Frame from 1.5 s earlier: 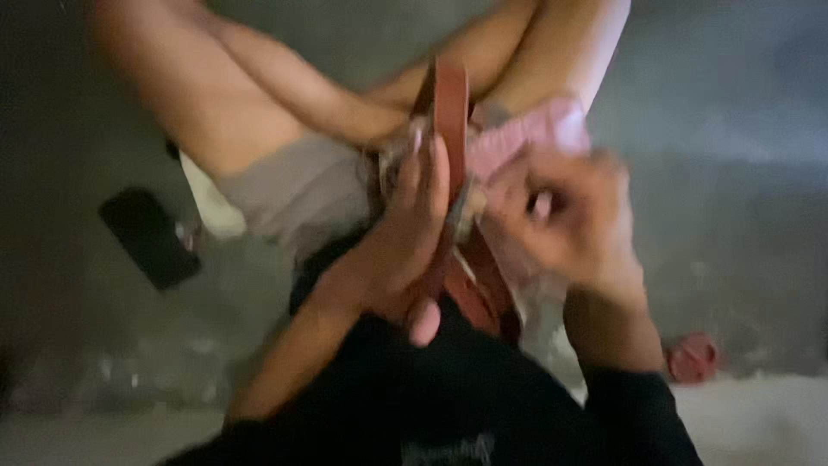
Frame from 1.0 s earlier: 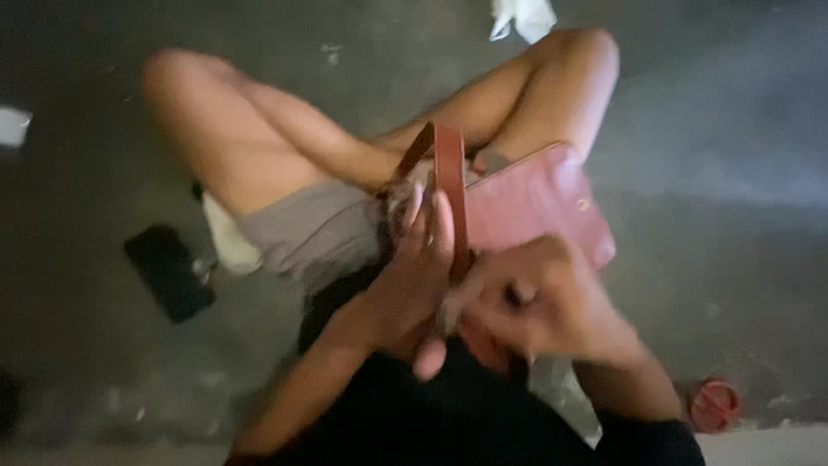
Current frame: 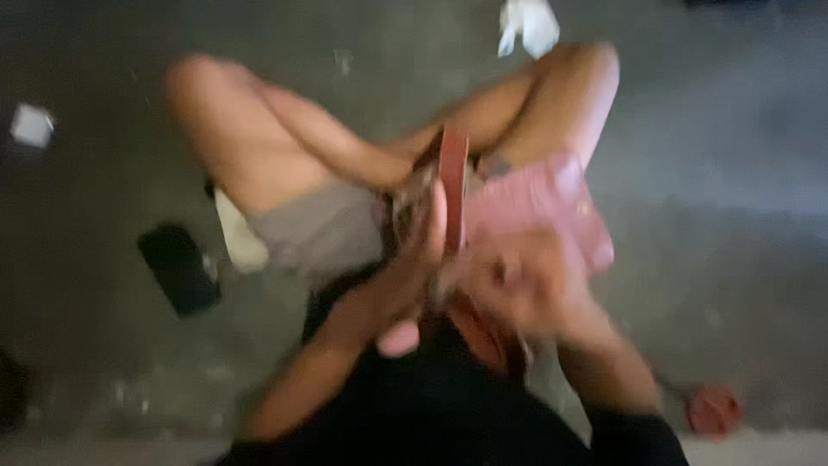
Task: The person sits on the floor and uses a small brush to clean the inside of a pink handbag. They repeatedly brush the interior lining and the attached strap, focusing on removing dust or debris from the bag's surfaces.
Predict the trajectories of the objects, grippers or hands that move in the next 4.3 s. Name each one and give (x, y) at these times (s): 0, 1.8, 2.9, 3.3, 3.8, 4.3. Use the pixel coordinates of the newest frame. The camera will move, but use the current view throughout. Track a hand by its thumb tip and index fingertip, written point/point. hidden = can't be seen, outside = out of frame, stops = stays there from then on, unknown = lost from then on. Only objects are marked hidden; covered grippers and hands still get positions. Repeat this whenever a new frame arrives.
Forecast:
reddish-brown leather handbag strap: (452, 239) (447, 240) (451, 213) stops
small grey and yellow scrubbing tool: (436, 287) (434, 288) (448, 227) (454, 242) (464, 211) (446, 246)
left hand: (421, 305)/(427, 170) (414, 269)/(440, 187) (395, 352)/(465, 197) (390, 364)/(466, 197) (393, 355)/(468, 192) (408, 369)/(461, 190)
right hand: (448, 267)/(459, 278) (483, 225)/(484, 230) (461, 224)/(487, 240) (467, 222)/(487, 237) (495, 190)/(509, 205) (457, 244)/(477, 253)

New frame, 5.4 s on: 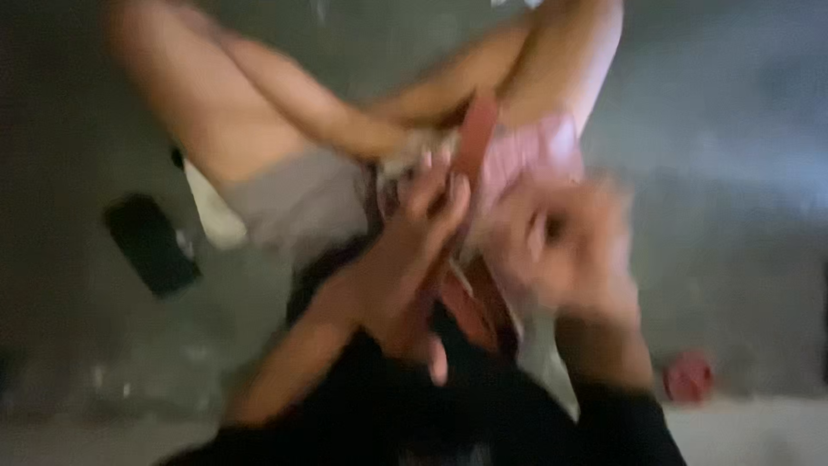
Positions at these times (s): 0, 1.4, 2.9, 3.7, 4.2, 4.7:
reddish-brown leather handbag strap: (455, 214) (474, 210) (462, 243) (455, 239) (461, 196) (447, 227)
small grey and yellow scrubbing tool: (470, 236) (483, 215) (443, 290) (435, 292) (446, 221) (502, 206)
left hand: (440, 376)/(467, 187) (464, 381)/(477, 186) (398, 354)/(464, 190) (424, 235)/(479, 163) (415, 349)/(462, 163) (340, 314)/(456, 179)
right hand: (489, 206)/(501, 225) (494, 219)/(515, 250) (480, 200)/(489, 236) (465, 223)/(480, 254) (452, 236)/(450, 266) (528, 190)/(533, 195)

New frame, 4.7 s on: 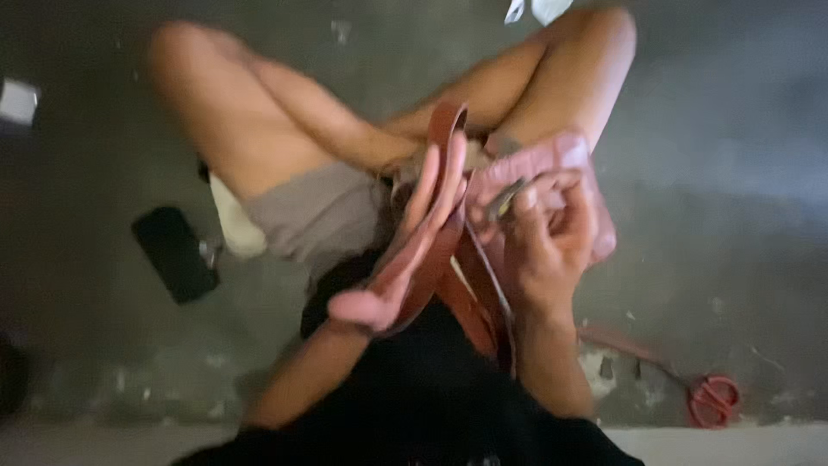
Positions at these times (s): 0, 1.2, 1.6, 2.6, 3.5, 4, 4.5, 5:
reddish-brown leather handbag strap: (449, 220) (458, 210) (460, 193) (477, 203) (449, 190) (465, 209) (477, 224) (462, 224)
small grey and yellow scrubbing tool: (506, 201) (444, 230) (446, 215) (470, 226) (458, 170) (437, 248) (545, 193) (502, 239)
left hand: (341, 306)/(458, 171) (378, 307)/(466, 158) (372, 291)/(466, 150) (435, 350)/(481, 149) (419, 243)/(462, 128) (434, 288)/(469, 147) (431, 333)/(471, 150) (465, 383)/(462, 161)
right hand: (532, 185)/(537, 190) (464, 217)/(475, 195) (476, 186)/(476, 205) (470, 209)/(492, 201) (477, 180)/(478, 192) (455, 224)/(459, 216) (580, 163)/(564, 167) (502, 247)/(536, 216)

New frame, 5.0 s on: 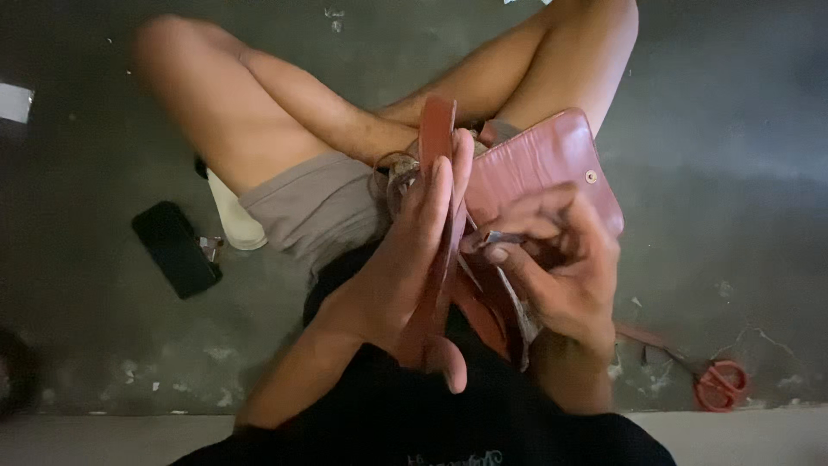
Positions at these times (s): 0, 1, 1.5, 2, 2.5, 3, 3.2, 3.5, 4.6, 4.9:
reddish-brown leather handbag strap: (449, 229) (446, 232) (452, 233) (442, 234) (445, 239) (440, 241) (457, 232) (436, 207) (446, 197) (442, 184)
small grey and yellow scrubbing tool: (494, 241) (454, 206) (429, 271) (489, 287) (462, 271) (444, 287) (455, 278) (443, 251) (433, 238) (448, 203)
left hand: (456, 389)/(446, 165) (388, 374)/(438, 149) (404, 384)/(452, 164) (493, 372)/(444, 155) (481, 301)/(472, 157) (463, 217)/(479, 161) (404, 224)/(429, 196) (421, 217)/(424, 207) (426, 197)/(439, 190) (427, 194)/(436, 178)
right hand: (494, 249)/(527, 216) (457, 201)/(471, 199) (483, 203)/(463, 236) (504, 262)/(504, 247) (458, 294)/(473, 272) (442, 296)/(454, 289) (449, 285)/(459, 279) (437, 257)/(450, 251) (436, 215)/(455, 218) (437, 216)/(455, 217)

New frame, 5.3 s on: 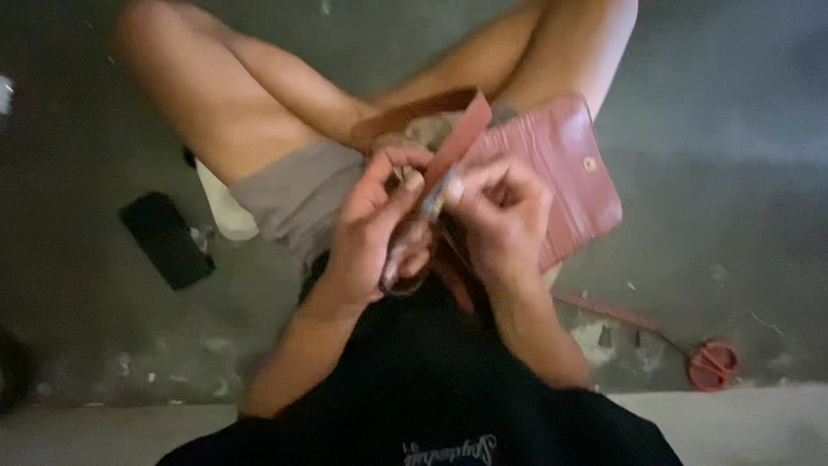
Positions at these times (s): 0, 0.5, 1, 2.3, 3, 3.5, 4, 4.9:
reddish-brown leather handbag strap: (433, 175) (446, 203) (442, 172) (458, 208) (438, 178) (443, 216) (435, 178) (450, 212)
small grey and yellow scrubbing tool: (436, 198) (438, 235) (454, 175) (438, 247) (457, 178) (429, 264) (457, 175) (429, 252)
left hand: (422, 191)/(432, 176) (424, 194)/(437, 180) (429, 207)/(439, 190) (427, 215)/(441, 195) (423, 211)/(436, 192) (419, 206)/(432, 188) (416, 207)/(431, 188) (424, 208)/(441, 192)
right hand: (438, 212)/(455, 215) (452, 200)/(470, 203) (444, 211)/(466, 215) (453, 206)/(475, 210) (452, 216)/(469, 219) (445, 217)/(467, 222) (445, 211)/(467, 214) (449, 212)/(472, 211)

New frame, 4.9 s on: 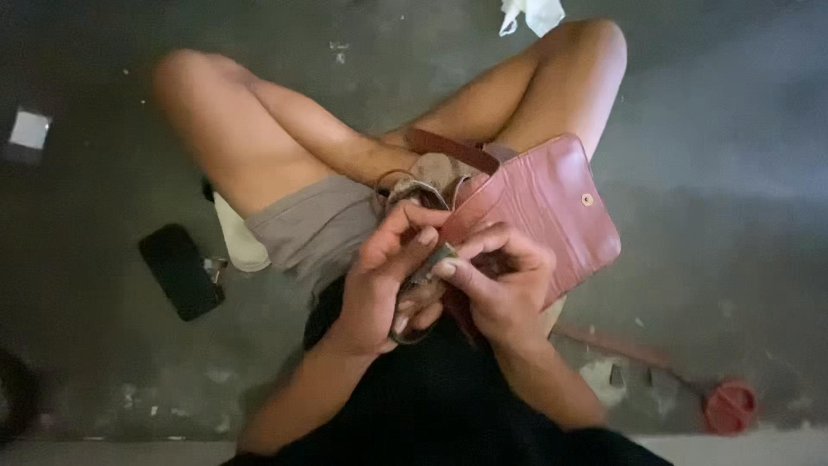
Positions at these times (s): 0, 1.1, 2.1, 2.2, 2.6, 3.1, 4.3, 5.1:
reddish-brown leather handbag strap: (454, 227) (451, 199) (452, 202) (449, 187) (445, 200) (464, 215) (443, 206) (432, 194)
small grey and yellow scrubbing tool: (433, 265) (445, 226) (444, 235) (439, 218) (506, 193) (475, 237) (450, 234) (446, 212)
left hand: (429, 223)/(445, 208) (428, 220)/(441, 201) (425, 221)/(439, 204) (425, 226)/(441, 210) (423, 222)/(437, 204) (451, 234)/(457, 236) (431, 225)/(447, 232) (424, 221)/(439, 224)
right hand: (453, 227)/(475, 226) (440, 219)/(465, 216) (439, 219)/(460, 214) (454, 234)/(472, 228) (516, 191)/(530, 201) (472, 226)/(492, 224) (447, 229)/(469, 231) (445, 232)/(463, 235)

